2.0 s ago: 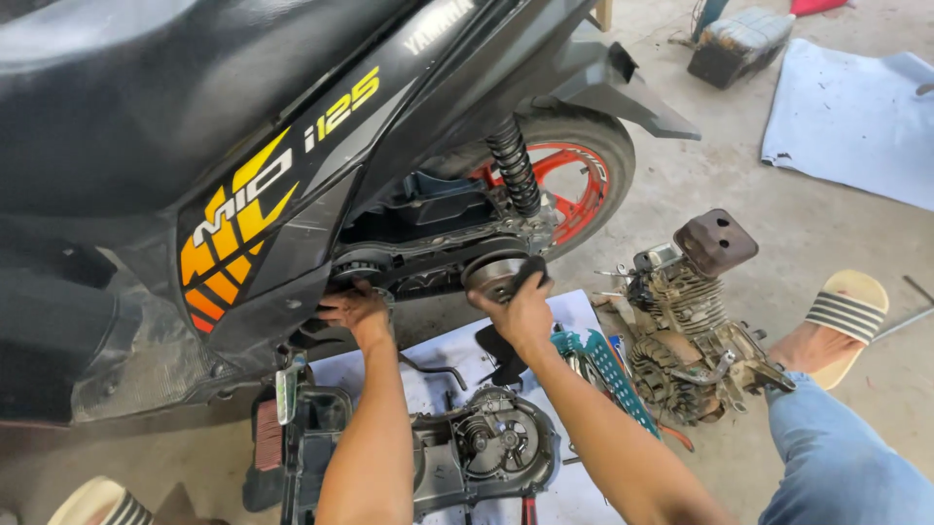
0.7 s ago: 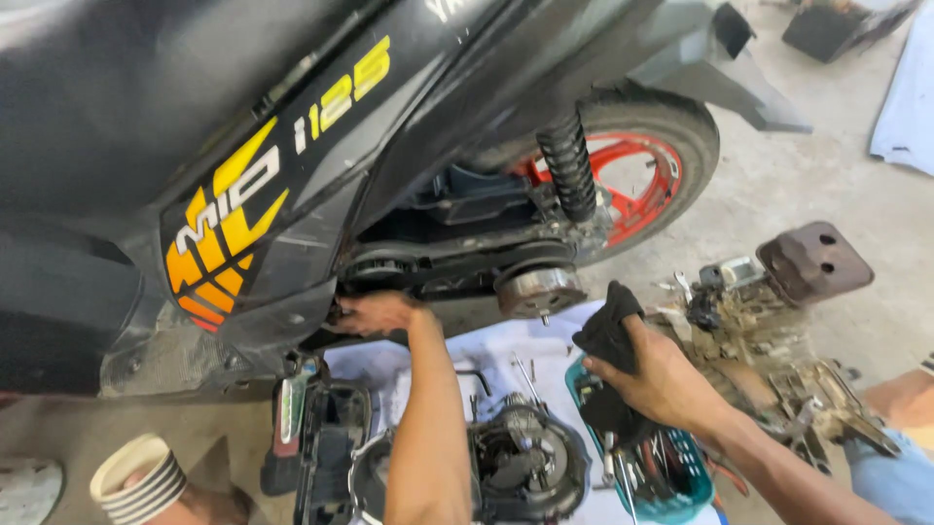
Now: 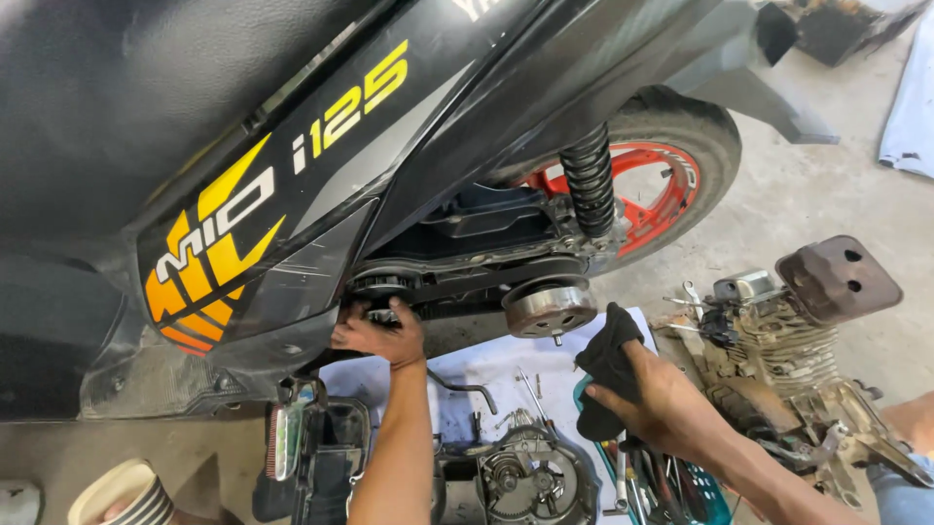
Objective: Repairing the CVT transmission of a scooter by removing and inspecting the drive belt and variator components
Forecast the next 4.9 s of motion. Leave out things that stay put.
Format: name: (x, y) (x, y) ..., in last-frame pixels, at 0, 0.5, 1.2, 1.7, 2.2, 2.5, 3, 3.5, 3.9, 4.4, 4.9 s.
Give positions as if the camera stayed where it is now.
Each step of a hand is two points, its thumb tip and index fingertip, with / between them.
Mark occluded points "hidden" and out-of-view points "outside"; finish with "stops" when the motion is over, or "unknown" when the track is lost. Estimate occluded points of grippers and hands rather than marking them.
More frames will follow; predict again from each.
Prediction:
black cleaning rag: (610, 362) (504, 297) (436, 332) (433, 341) (465, 389) (515, 278) (501, 278) (507, 309) (437, 238) (471, 287) (456, 284)
left hand: (395, 297)/(371, 305) (412, 301)/(372, 305) (420, 305)/(374, 310) (418, 307)/(371, 307) (416, 307)/(369, 308) (419, 306)/(375, 309) (417, 307)/(372, 307) (420, 307)/(374, 314) (419, 309)/(373, 311) (414, 308)/(372, 313) (418, 317)/(362, 311)
right hand: (598, 397)/(612, 369) (493, 329)/(513, 297) (459, 326)/(465, 329) (459, 333)/(459, 334) (467, 309)/(486, 323) (510, 296)/(519, 301) (492, 302)/(502, 311) (510, 286)/(507, 282) (423, 259)/(425, 245) (406, 188)/(419, 185) (421, 238)/(440, 238)

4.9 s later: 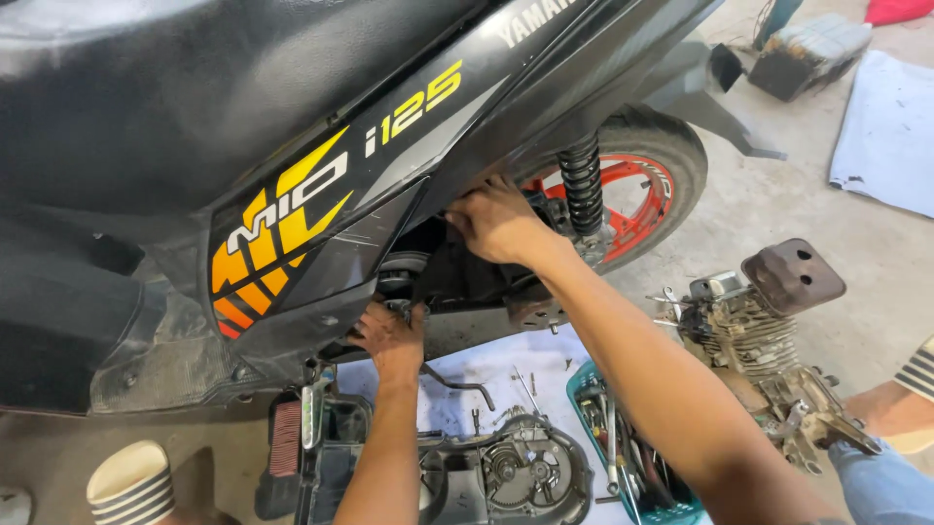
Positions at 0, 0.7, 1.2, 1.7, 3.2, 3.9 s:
black cleaning rag: (464, 265) (457, 222) (418, 344) (417, 305) (411, 340) (410, 333)
left hand: (423, 308)/(371, 302) (428, 317)/(374, 302) (424, 352)/(396, 332) (409, 358)/(394, 346) (352, 291)/(339, 275) (358, 279)/(357, 277)
right hand: (436, 224)/(450, 226) (453, 242)/(458, 237) (390, 281)/(392, 284) (373, 290)/(371, 290) (478, 310)/(488, 256) (478, 304)/(490, 256)

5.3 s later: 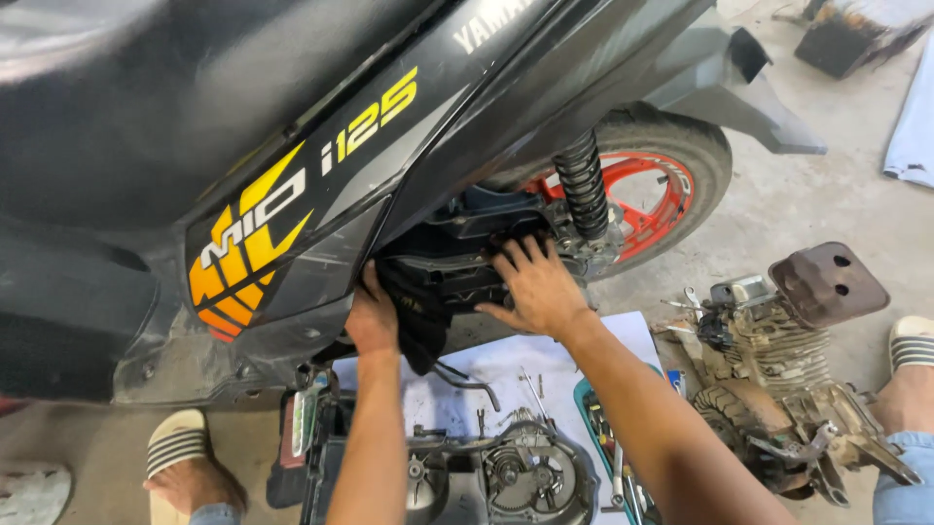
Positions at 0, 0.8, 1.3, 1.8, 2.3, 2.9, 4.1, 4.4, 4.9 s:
black cleaning rag: (416, 314) (412, 300) (405, 305) (406, 297) (424, 274) (411, 287) (421, 284) (418, 293) (413, 309)
left hand: (367, 256)/(366, 278) (377, 261)/(374, 241) (377, 258)/(375, 248) (358, 264)/(360, 268) (399, 228)/(382, 229) (369, 266)/(379, 279) (380, 253)/(388, 233) (374, 262)/(372, 252) (358, 270)/(357, 241)

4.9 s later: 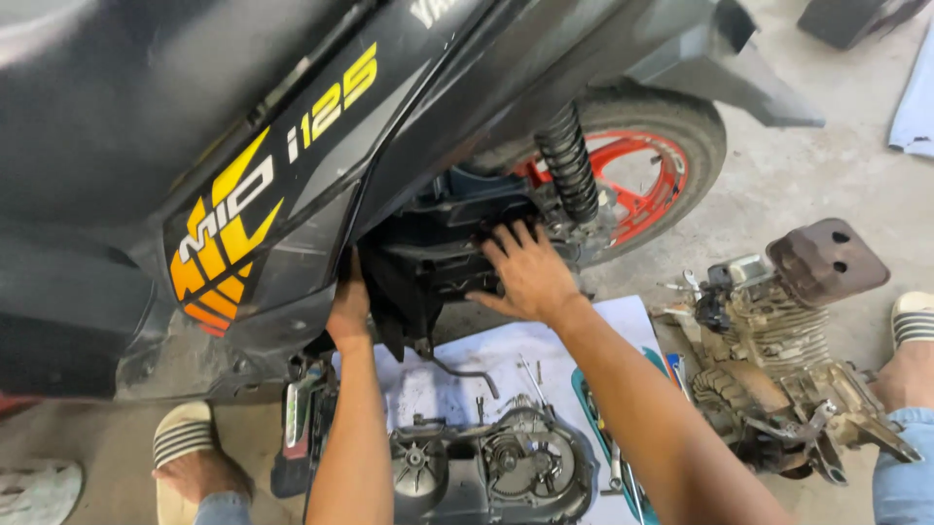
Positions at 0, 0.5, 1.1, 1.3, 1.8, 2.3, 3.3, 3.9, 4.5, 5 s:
black cleaning rag: (400, 295) (399, 282) (395, 291) (403, 290) (397, 285) (401, 280) (424, 263) (406, 294) (478, 318) (445, 381)
left hand: (342, 256)/(341, 227) (351, 241)/(332, 250) (357, 245)/(318, 253) (367, 239)/(317, 247) (372, 248)/(351, 257) (369, 241)/(340, 257) (372, 228)/(372, 245) (458, 221)/(447, 213) (463, 230)/(459, 209) (423, 378)/(439, 349)
right hand: (478, 290)/(491, 239) (472, 288)/(487, 238) (471, 292)/(486, 242) (471, 292)/(486, 242) (470, 291)/(487, 242) (472, 291)/(488, 241) (477, 293)/(494, 244) (487, 296)/(493, 241) (494, 294)/(506, 237) (443, 395)/(462, 308)

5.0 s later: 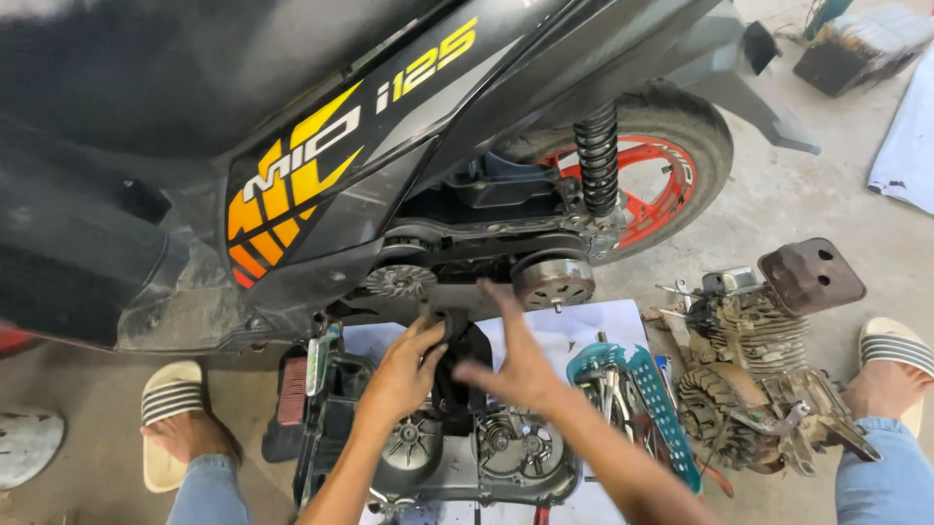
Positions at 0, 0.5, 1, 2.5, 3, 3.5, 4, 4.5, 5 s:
black cleaning rag: (461, 357) (440, 292) (472, 307) (418, 306) (409, 303) (396, 302) (423, 307) (414, 290) (396, 314)
left hand: (441, 353)/(456, 329) (411, 342)/(404, 318) (396, 348)/(397, 325) (409, 368)/(414, 342) (403, 365)/(411, 343) (400, 369)/(406, 349) (407, 378)/(409, 364) (402, 388)/(408, 369) (396, 377)/(397, 359)
right hand: (460, 367)/(482, 290) (452, 296)/(452, 268) (510, 295)/(504, 286) (401, 297)/(421, 292) (400, 287)/(391, 294) (408, 286)/(397, 287) (437, 295)/(442, 301) (408, 290)/(418, 283) (426, 295)/(413, 311)

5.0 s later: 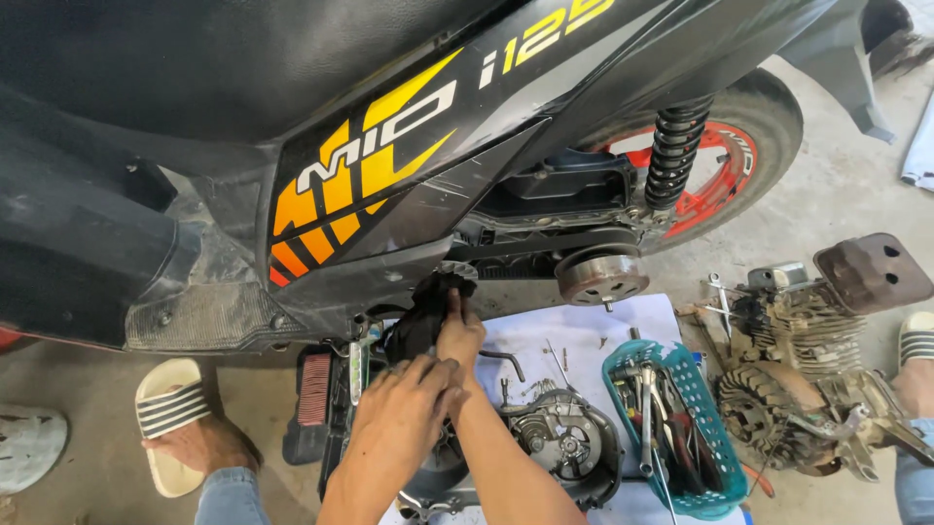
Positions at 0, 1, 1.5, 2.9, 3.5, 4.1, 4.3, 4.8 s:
black cleaning rag: (425, 318) (483, 330) (433, 314) (420, 319) (429, 306) (452, 311) (449, 310) (424, 315)
left hand: (452, 397)/(451, 376) (446, 395)/(440, 372) (440, 385)/(432, 363) (447, 393)/(441, 376) (435, 387)/(432, 361) (432, 382)/(428, 356) (433, 382)/(432, 354) (438, 386)/(443, 362)
right hand: (458, 298)/(441, 314) (505, 309)/(493, 314) (444, 293)/(451, 296) (448, 298)/(450, 294) (432, 300)/(448, 293) (463, 308)/(476, 303) (450, 301)/(458, 284) (440, 307)/(457, 278)

